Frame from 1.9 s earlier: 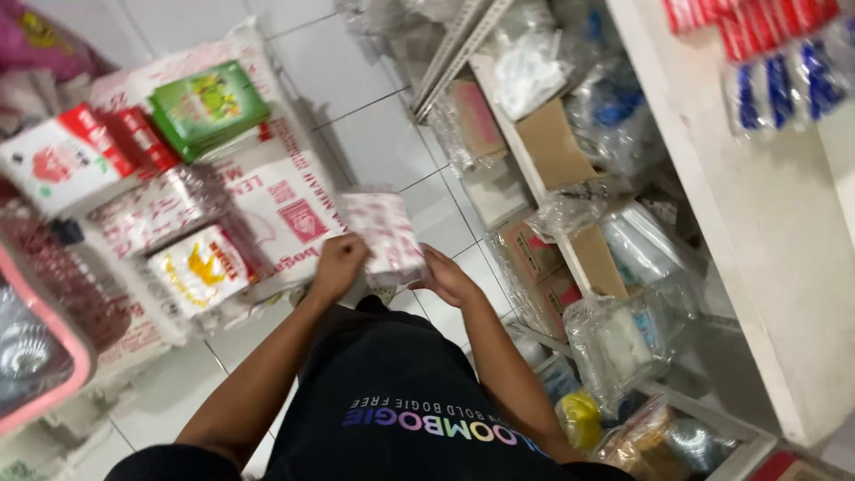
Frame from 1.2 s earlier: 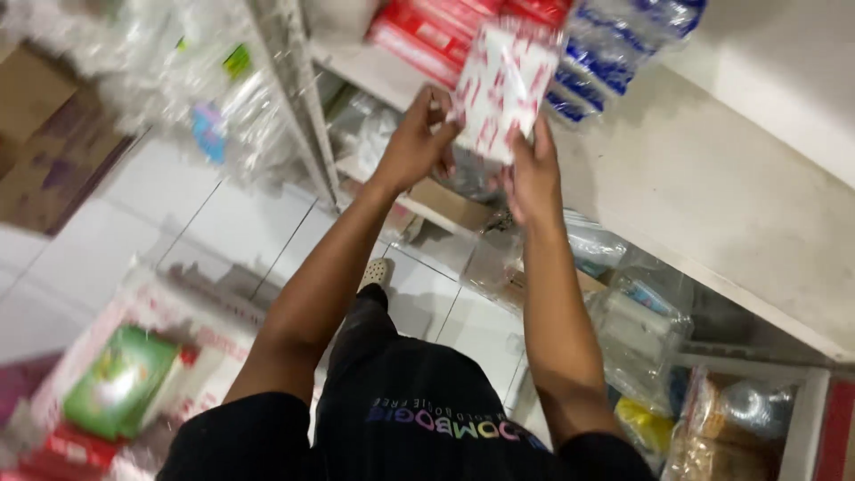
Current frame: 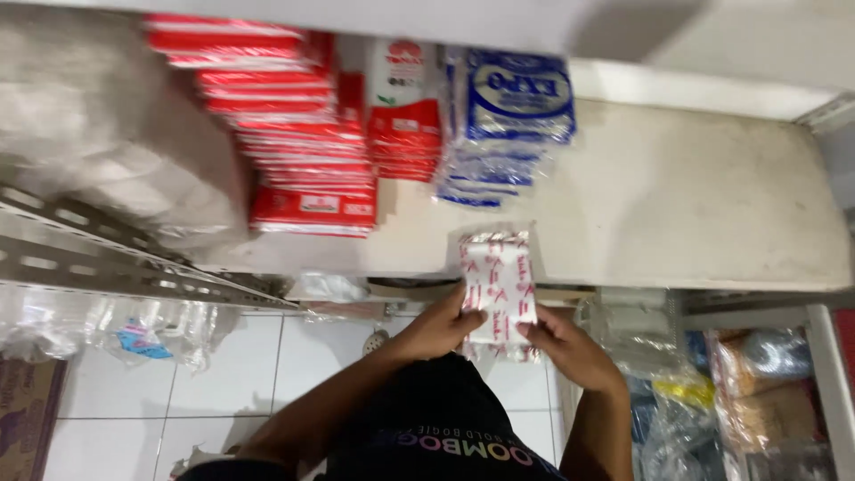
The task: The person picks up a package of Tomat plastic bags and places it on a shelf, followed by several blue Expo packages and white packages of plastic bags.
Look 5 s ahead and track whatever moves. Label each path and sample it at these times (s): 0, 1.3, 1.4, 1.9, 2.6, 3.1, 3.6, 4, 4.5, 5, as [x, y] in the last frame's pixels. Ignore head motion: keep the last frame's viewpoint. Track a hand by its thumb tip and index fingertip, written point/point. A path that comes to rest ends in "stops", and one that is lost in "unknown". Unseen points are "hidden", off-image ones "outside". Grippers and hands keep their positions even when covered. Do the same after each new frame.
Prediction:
white pack of plastic bags with red print: [498, 294] [471, 396] [471, 396] [471, 396] [471, 396] [471, 396] [471, 396] [471, 396] hidden hidden
white pack of plastic bags with red print: outside outside outside outside outside outside outside outside [440, 275] [436, 255]
left hand: [485, 308]/[483, 270] [453, 382]/[433, 377] [432, 435]/[419, 428] outside outside outside outside outside [385, 286]/[357, 263] [409, 278]/[378, 256]
right hand: [522, 329]/[506, 301] [488, 351]/[484, 339] [467, 400]/[461, 391] outside outside outside outside outside/[440, 477] [464, 304]/[472, 267] [459, 283]/[457, 245]

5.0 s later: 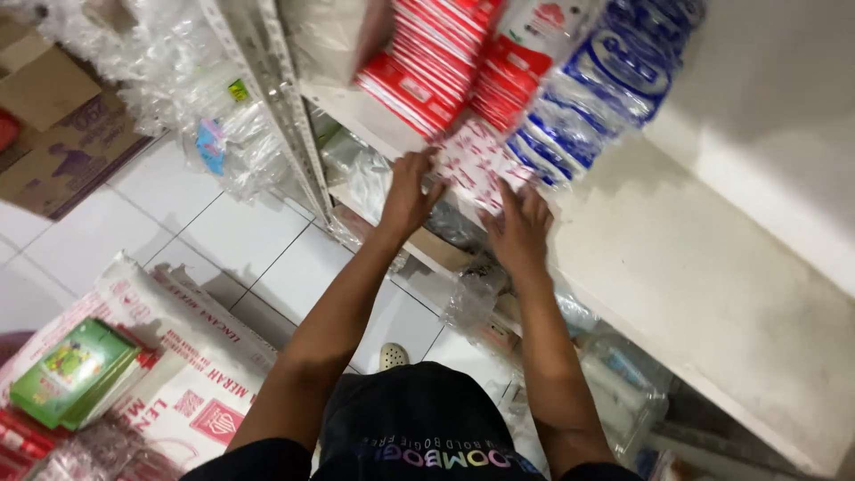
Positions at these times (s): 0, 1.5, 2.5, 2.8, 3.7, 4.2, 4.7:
white pack of plastic bags with red print: [94, 457] [87, 449] [329, 299] [470, 150] [476, 181] hidden hidden
left hand: [442, 181]/[431, 141] [134, 455]/[149, 457] [312, 306]/[316, 279] [433, 165]/[419, 126] [365, 279]/[360, 259] [206, 419]/[193, 416] [191, 435]/[173, 429]
right hand: [478, 213]/[498, 177] [131, 430]/[149, 423] [376, 320]/[395, 298] [474, 220]/[500, 192] [484, 235]/[526, 215] [265, 361]/[268, 359] [192, 406]/[201, 387]

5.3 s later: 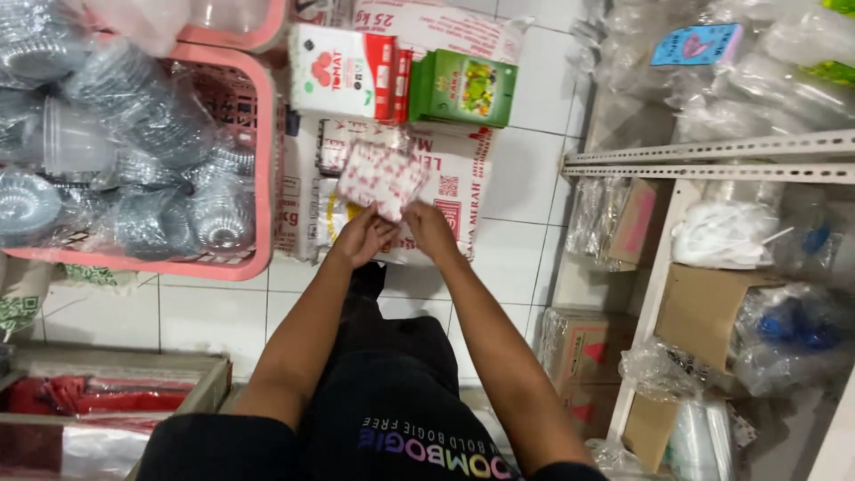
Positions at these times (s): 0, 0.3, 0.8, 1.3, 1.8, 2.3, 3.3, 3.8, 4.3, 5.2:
white pack of plastic bags with red print: [382, 179] [342, 178] [579, 314] outside outside outside hidden hidden hidden outside
white pack of plastic bags with red print: [361, 138] [361, 138] [361, 138] [361, 138] [361, 138] [361, 138] [361, 138] [382, 125] [433, 178] [754, 395]
left hand: [372, 206]/[387, 206] [333, 186]/[342, 189] [534, 302]/[536, 300] outside outside outside [378, 243]/[373, 239] [377, 230]/[371, 231] [388, 211]/[393, 213] [714, 350]/[739, 333]
right hand: [408, 215]/[406, 216] [394, 203]/[391, 199] [567, 318]/[557, 306] outside outside outside [456, 241]/[454, 243] [410, 147]/[431, 148] [456, 203]/[454, 212] [722, 403]/[739, 402]

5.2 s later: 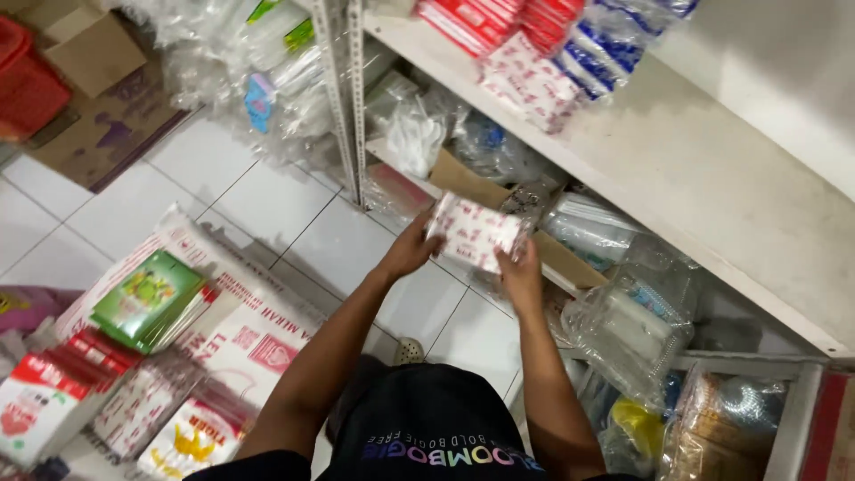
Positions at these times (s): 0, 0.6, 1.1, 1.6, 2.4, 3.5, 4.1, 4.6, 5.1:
white pack of plastic bags with red print: [477, 232] [548, 76] [561, 51] [541, 56] [541, 56] [541, 56] [541, 56] [541, 56] hidden
white pack of plastic bags with red print: [140, 405] [140, 405] [140, 405] [140, 405] [140, 405] [221, 376] [385, 305] [543, 80] [568, 40]
left hand: [441, 236]/[440, 210] [499, 109]/[502, 54] [518, 77]/[505, 44] [370, 257]/[362, 252] [212, 406]/[218, 404] [235, 390]/[224, 369] [352, 310]/[351, 281] [492, 89]/[493, 56] [517, 78]/[517, 36]
right hand: [496, 249]/[510, 232] [543, 139]/[579, 112] [555, 118]/[602, 99] [460, 241]/[457, 242] [216, 357]/[237, 355] [280, 347]/[289, 341] [423, 308]/[420, 303] [558, 139]/[599, 111] [560, 105]/[592, 80]

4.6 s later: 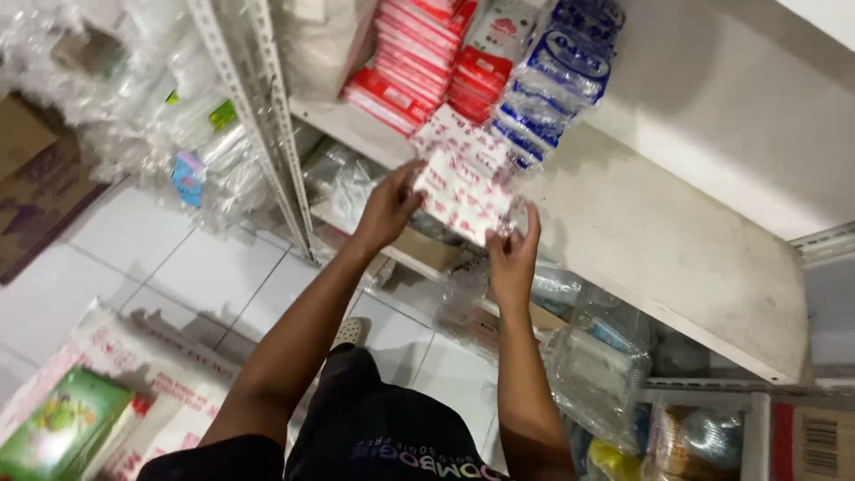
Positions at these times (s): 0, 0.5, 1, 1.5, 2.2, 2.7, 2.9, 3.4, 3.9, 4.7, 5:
white pack of plastic bags with red print: [465, 196] [484, 169] [490, 161] [490, 154] [486, 160] [478, 155] [477, 167] [452, 155] stops
white pack of plastic bags with red print: outside outside outside outside outside outside outside outside outside [132, 472] outside
left hand: [424, 197]/[422, 166] [448, 179]/[442, 143] [448, 172]/[450, 129] [442, 162]/[450, 124] [436, 162]/[442, 125] [396, 172]/[390, 135] [363, 233]/[353, 207] [243, 460]/[230, 449] outside outside outside/[240, 470]
right hand: [491, 235]/[523, 206] [490, 199]/[515, 176] [489, 196]/[522, 166] [492, 191]/[525, 161] [487, 189]/[516, 163] [479, 183]/[514, 159] [489, 203]/[530, 176] [337, 353]/[335, 334] [224, 461]/[241, 460] [205, 443]/[216, 443] [272, 465]/[267, 461]

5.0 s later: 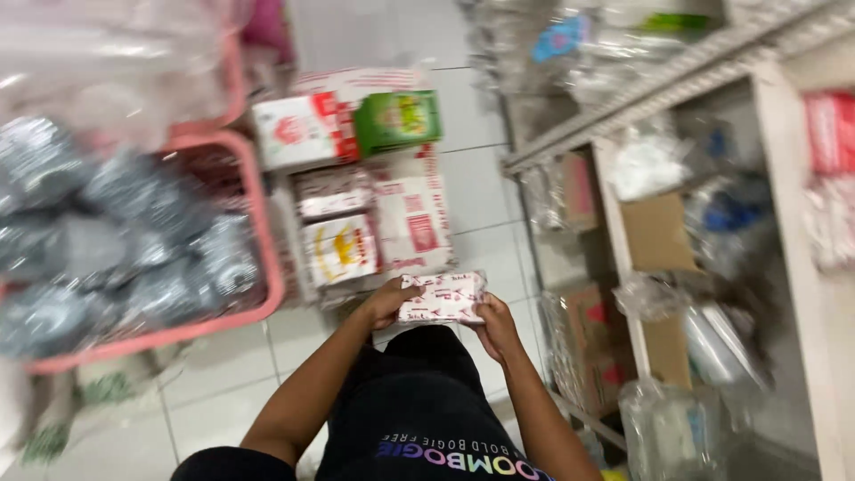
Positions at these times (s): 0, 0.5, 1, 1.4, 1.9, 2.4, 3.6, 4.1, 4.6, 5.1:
white pack of plastic bags with red print: [442, 298] [602, 339] outside outside outside outside stops
white pack of plastic bags with red print: [333, 191] [333, 191] [333, 191] [333, 191] [333, 191] [333, 191] [321, 197] [321, 200] [466, 226] outside
left hand: [424, 287]/[426, 279] [580, 323]/[572, 294] [813, 213]/[833, 186] [820, 208]/[852, 175] [806, 226]/[854, 186] [731, 238]/[752, 200] [354, 288]/[350, 282] [355, 278]/[359, 273] [432, 239]/[433, 241] [775, 227]/[783, 199]
right hand: [475, 303]/[472, 297] [590, 352]/[585, 344] [837, 290]/outside outside outside outside [372, 213]/[383, 214] [381, 215]/[380, 222] [480, 254]/[486, 246] [799, 277]/[817, 276]

